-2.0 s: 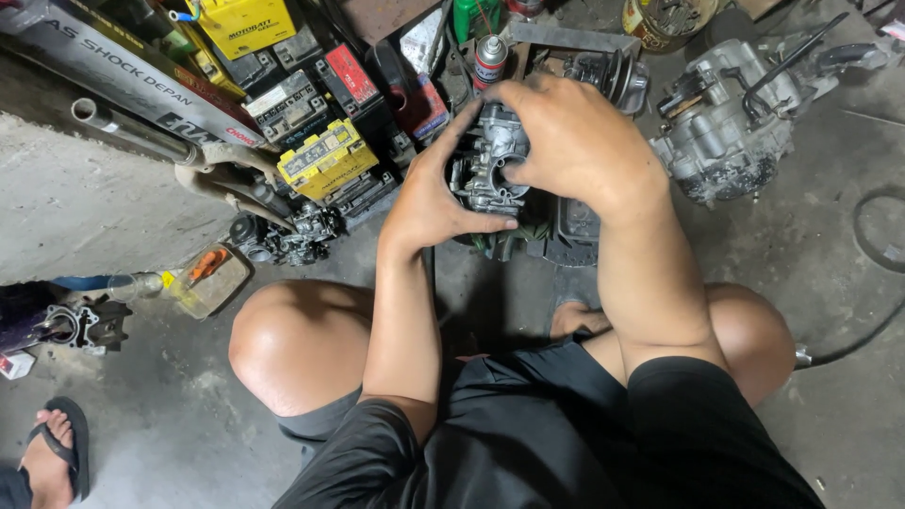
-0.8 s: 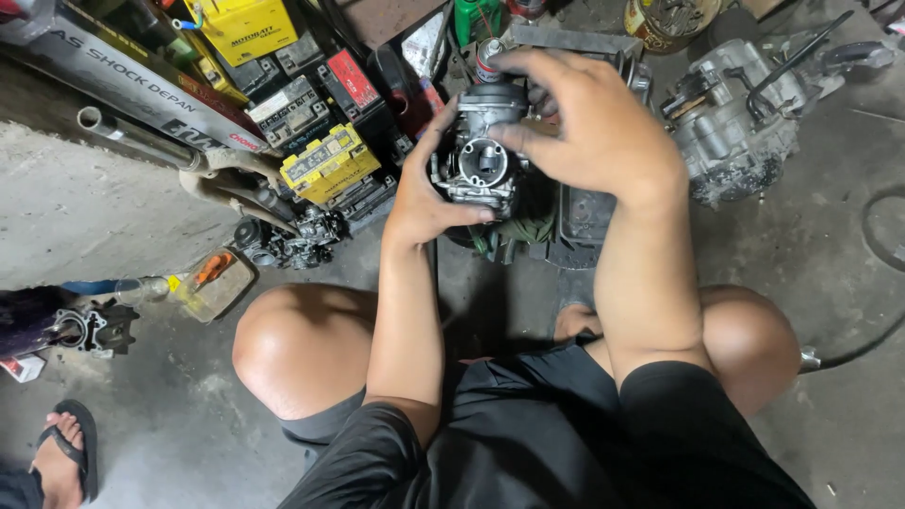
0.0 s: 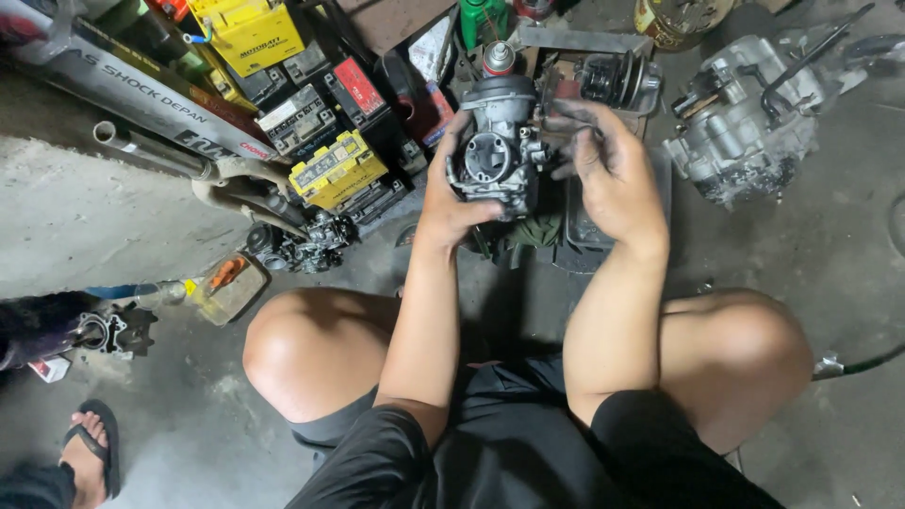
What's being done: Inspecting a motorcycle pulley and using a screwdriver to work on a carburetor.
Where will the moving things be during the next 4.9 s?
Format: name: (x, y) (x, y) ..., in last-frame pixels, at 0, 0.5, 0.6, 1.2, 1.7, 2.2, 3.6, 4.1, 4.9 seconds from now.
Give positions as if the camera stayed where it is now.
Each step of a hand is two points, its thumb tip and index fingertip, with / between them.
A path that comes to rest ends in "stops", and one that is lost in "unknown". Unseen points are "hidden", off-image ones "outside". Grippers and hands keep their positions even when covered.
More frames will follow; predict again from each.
silver carburetor with black cap: (496, 146) (544, 138) (547, 137) (569, 138) (555, 159) (517, 159) (471, 154) (471, 158) (463, 162)
left hand: (505, 219)/(467, 113) (557, 204)/(494, 90) (566, 212)/(491, 84) (515, 167)/(503, 106) (533, 194)/(513, 112) (510, 166)/(469, 111) (425, 134)/(432, 102) (426, 130)/(436, 111) (418, 122)/(424, 114)
right hand: (579, 129)/(559, 102) (545, 191)/(559, 114) (549, 186)/(566, 113) (629, 154)/(592, 134) (623, 129)/(564, 107) (556, 137)/(512, 134) (512, 176)/(519, 159) (509, 185)/(515, 153) (509, 190)/(514, 145)

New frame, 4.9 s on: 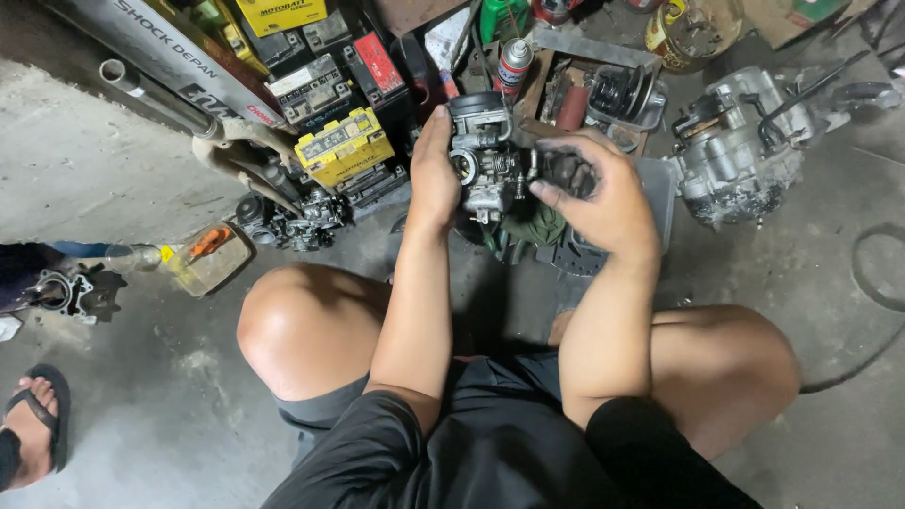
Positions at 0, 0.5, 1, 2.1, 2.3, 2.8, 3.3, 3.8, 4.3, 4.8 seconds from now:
silver carburetor with black cap: (486, 157) (496, 158) (497, 158) (511, 153) (510, 153) (510, 154) (511, 159) (503, 160) (504, 162) (511, 167)
left hand: (446, 112)/(447, 105) (459, 113)/(474, 99) (459, 114)/(472, 100) (483, 133)/(476, 97) (481, 129)/(473, 97) (480, 127)/(476, 101) (485, 127)/(479, 105) (469, 114)/(472, 107) (472, 112)/(470, 103) (485, 119)/(485, 133)
right hand: (533, 189)/(542, 145) (527, 192)/(530, 160) (526, 193)/(532, 164) (551, 168)/(547, 157) (549, 167)/(545, 158) (544, 186)/(540, 154) (540, 197)/(540, 177) (535, 185)/(539, 165) (529, 191)/(535, 176) (537, 199)/(548, 174)

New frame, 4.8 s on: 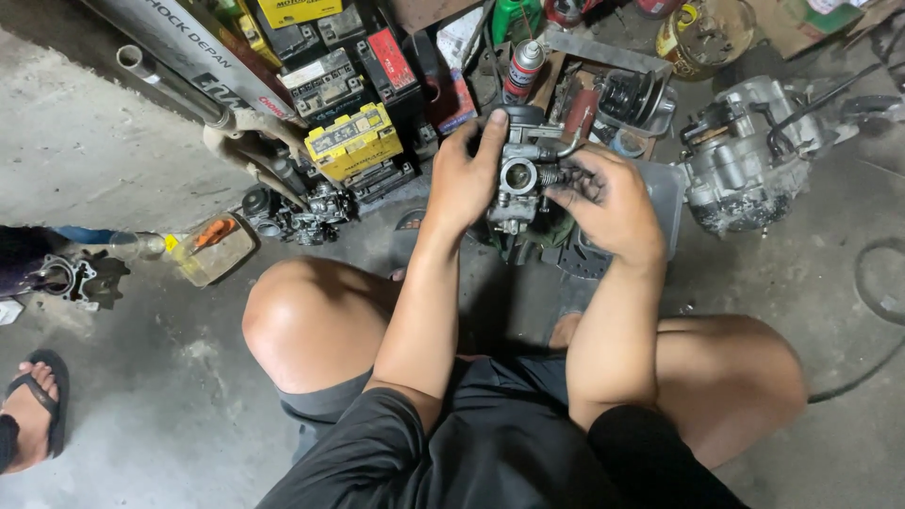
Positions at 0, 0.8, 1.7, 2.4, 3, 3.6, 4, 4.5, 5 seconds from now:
left hand: (498, 114)/(496, 129) (507, 116)/(506, 108) (492, 107)/(498, 114) (493, 106)/(493, 110) (485, 109)/(487, 102) (482, 110)/(492, 107) (487, 114)/(487, 100) (486, 109)/(495, 114) (490, 109)/(496, 108)
right hand: (547, 197)/(558, 172) (547, 187)/(557, 170) (534, 169)/(543, 158) (525, 181)/(541, 150) (528, 177)/(542, 153) (530, 177)/(544, 145) (527, 180)/(542, 166) (529, 179)/(538, 155) (536, 177)/(543, 158)

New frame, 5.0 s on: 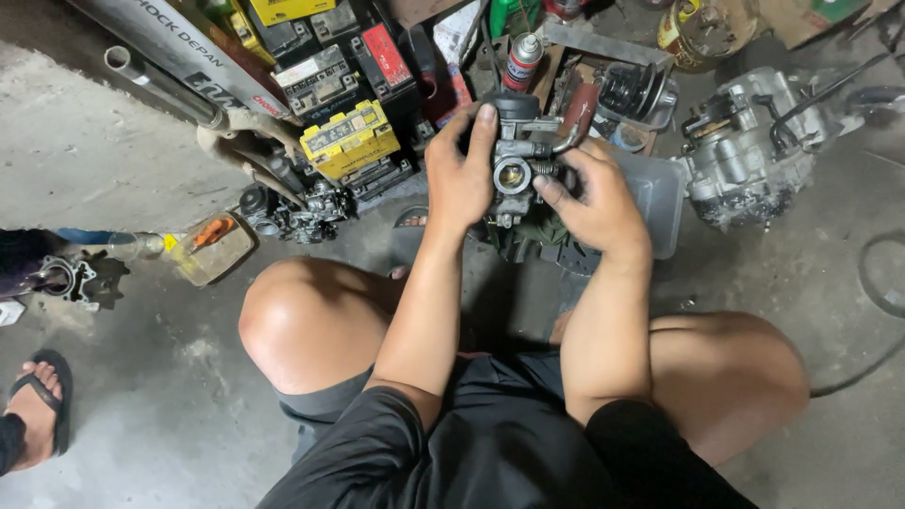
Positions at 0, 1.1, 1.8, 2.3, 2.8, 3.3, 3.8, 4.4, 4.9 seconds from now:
silver carburetor with black cap: (515, 158) (517, 161) (520, 160) (518, 159) (512, 160) (514, 160) (513, 161) (506, 158) (483, 168)
left hand: (488, 111)/(495, 109) (489, 108)/(495, 117) (494, 112)/(500, 108) (493, 120)/(496, 105) (486, 116)/(496, 110) (490, 117)/(497, 111) (487, 110)/(495, 121) (465, 112)/(492, 109) (472, 109)/(515, 115)
right hand: (535, 179)/(543, 160) (527, 178)/(542, 172) (532, 183)/(545, 147) (532, 182)/(545, 159) (530, 185)/(544, 153) (529, 185)/(544, 172) (526, 178)/(542, 162) (559, 166)/(557, 144) (576, 166)/(568, 136)

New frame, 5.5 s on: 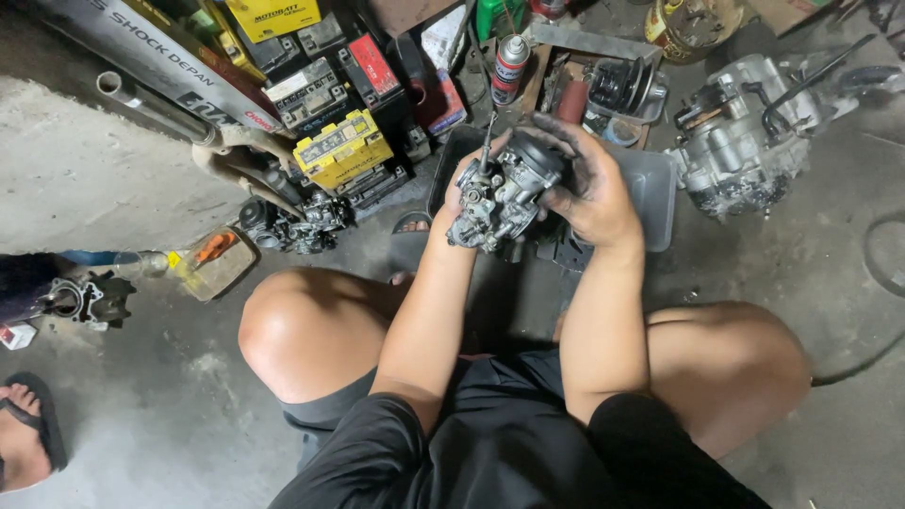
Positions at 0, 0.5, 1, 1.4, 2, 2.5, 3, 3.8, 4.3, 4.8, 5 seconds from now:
silver carburetor with black cap: (506, 192) (523, 210) (554, 187) (556, 153) (521, 139) (471, 132) (458, 134) (483, 147) (456, 146) (463, 148) (466, 150)
left hand: (482, 118)/(521, 128) (501, 127)/(535, 140) (491, 124)/(530, 148) (473, 117)/(535, 119) (470, 116)/(511, 108) (428, 112)/(470, 102) (415, 115)/(455, 96) (437, 116)/(477, 118) (412, 122)/(452, 120) (414, 118)/(453, 118) (420, 123)/(457, 122)
right hand: (544, 198)/(541, 116) (549, 244)/(557, 132) (556, 203)/(606, 106) (533, 167)/(602, 97) (488, 168)/(553, 101) (548, 149)/(548, 136) (551, 159)/(558, 131) (548, 152)/(552, 148) (533, 156)/(546, 149) (530, 162)/(532, 153) (528, 160)/(536, 157)

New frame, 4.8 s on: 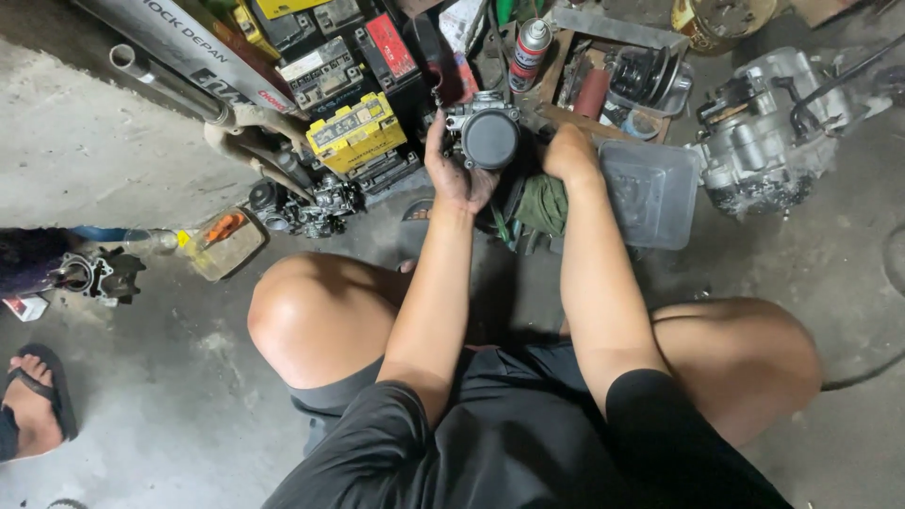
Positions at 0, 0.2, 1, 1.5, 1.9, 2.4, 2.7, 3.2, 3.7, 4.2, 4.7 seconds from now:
silver carburetor with black cap: (484, 134) (486, 136) (488, 132) (488, 130) (497, 136) (507, 140) (518, 146) (525, 145) (526, 145) (531, 150) (540, 148)
red and black screwdriver: hidden hidden (577, 117) (578, 119) (611, 111) (657, 100) (701, 91) (720, 124) (686, 117) (638, 136) (649, 125)
left hand: (433, 100)/(474, 102) (439, 107)/(477, 107) (444, 104)/(482, 104) (446, 111)/(486, 101) (453, 115)/(493, 103) (463, 117)/(499, 110) (475, 116)/(514, 105) (479, 116)/(518, 107) (480, 116)/(517, 108) (486, 117)/(519, 115) (497, 122)/(536, 119)
right hand: (550, 150)/(552, 141) (547, 148)/(556, 145) (566, 111)/(583, 108) (600, 81)/(618, 62) (657, 100)/(628, 85) (723, 66)/(702, 45) (794, 90)/(765, 31) (844, 156)/(694, 135) (799, 146)/(667, 123) (727, 176)/(634, 106) (738, 178)/(665, 93)

